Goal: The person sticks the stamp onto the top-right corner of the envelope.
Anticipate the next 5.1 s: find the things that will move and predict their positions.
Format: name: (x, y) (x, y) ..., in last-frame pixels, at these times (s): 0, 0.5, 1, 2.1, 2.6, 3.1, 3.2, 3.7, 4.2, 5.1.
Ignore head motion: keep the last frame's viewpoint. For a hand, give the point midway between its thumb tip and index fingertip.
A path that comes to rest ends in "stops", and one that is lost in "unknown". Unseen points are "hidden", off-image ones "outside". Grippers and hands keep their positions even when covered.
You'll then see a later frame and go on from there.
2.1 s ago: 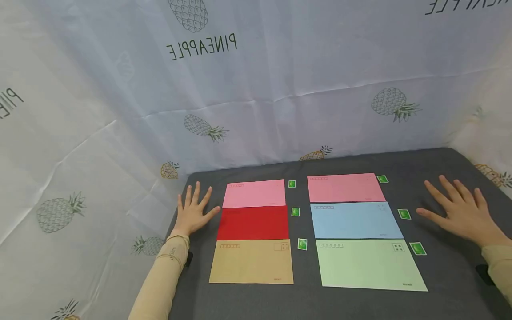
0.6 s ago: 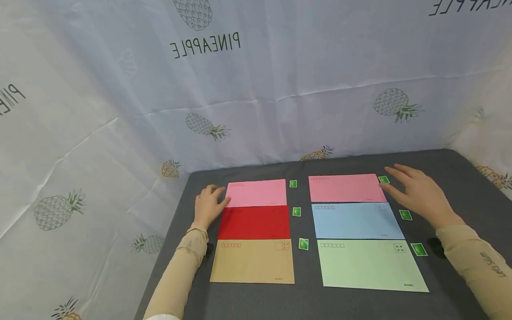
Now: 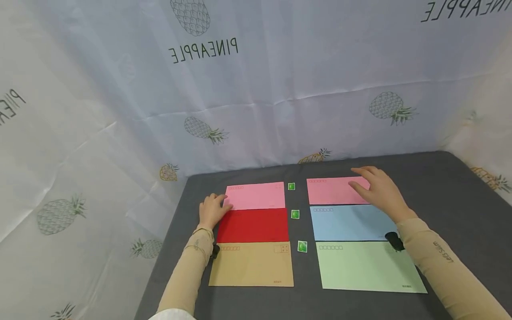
green postage stamp: (291, 187) (291, 187) (291, 187) (291, 187) (291, 187) (290, 187) (290, 186) (289, 188) (286, 182) (272, 185)
right hand: (354, 177) (325, 178) (302, 182) (294, 185) (293, 185) (293, 185) (293, 185) (292, 184) (288, 179) (274, 183)

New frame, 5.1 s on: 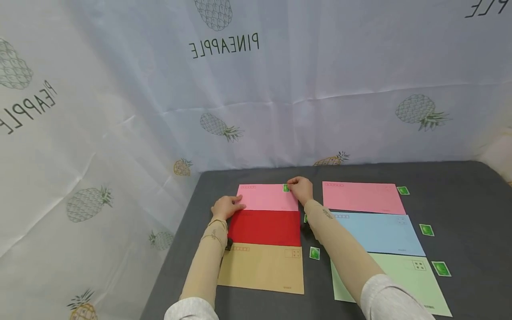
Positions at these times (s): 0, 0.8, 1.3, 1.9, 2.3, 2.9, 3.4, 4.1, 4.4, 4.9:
left hand: (242, 201) (241, 202) (241, 202) (241, 201) (249, 198) (291, 191) (319, 200) (327, 200) stops
right hand: (289, 185) (291, 185) (287, 189) (286, 187) (289, 182) (327, 178) (365, 178) (416, 185) (412, 190) (412, 192)

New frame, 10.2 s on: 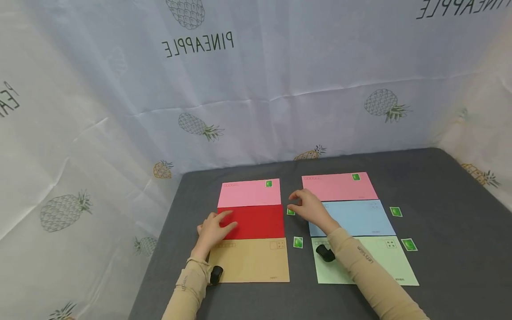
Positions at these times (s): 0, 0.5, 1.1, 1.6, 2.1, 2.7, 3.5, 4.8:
green postage stamp: (290, 211) (290, 211) (290, 211) (290, 211) (289, 210) (274, 206) (269, 210) (269, 210)
left hand: (233, 220) (223, 225) stops
right hand: (289, 205) (290, 211) (291, 211) (291, 212) (289, 208) (274, 205) (269, 211) (269, 211)

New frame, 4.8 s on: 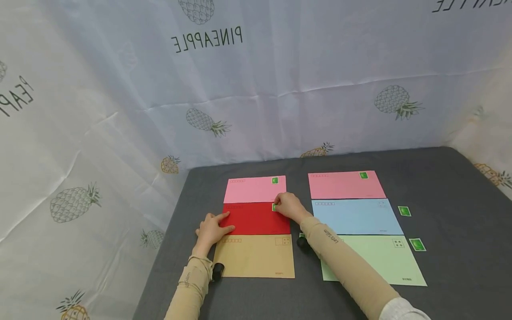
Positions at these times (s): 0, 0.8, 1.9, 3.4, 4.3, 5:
left hand: (229, 222) (227, 220) (268, 204) (325, 222) stops
right hand: (275, 208) (274, 205) (300, 198) (398, 211) (413, 213) (415, 215)

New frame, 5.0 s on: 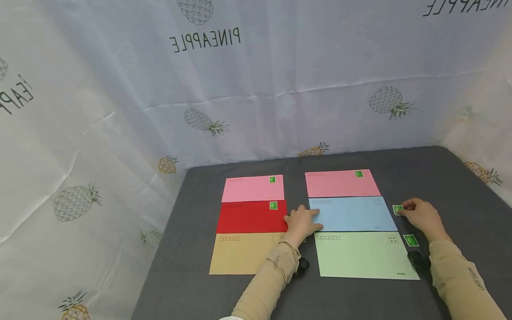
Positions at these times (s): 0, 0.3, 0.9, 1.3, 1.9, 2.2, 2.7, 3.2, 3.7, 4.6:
green postage stamp: (398, 210) (399, 210) (380, 201) (370, 200) (371, 201) (370, 200) (370, 200) (370, 201) (369, 200) hidden
left hand: (322, 221) (322, 220) (322, 220) (322, 220) (322, 220) (322, 220) (322, 219) (322, 220) (319, 217) (306, 218)
right hand: (409, 212) (410, 211) (388, 200) (377, 199) (377, 200) (376, 200) (375, 202) (374, 203) (374, 202) (357, 204)

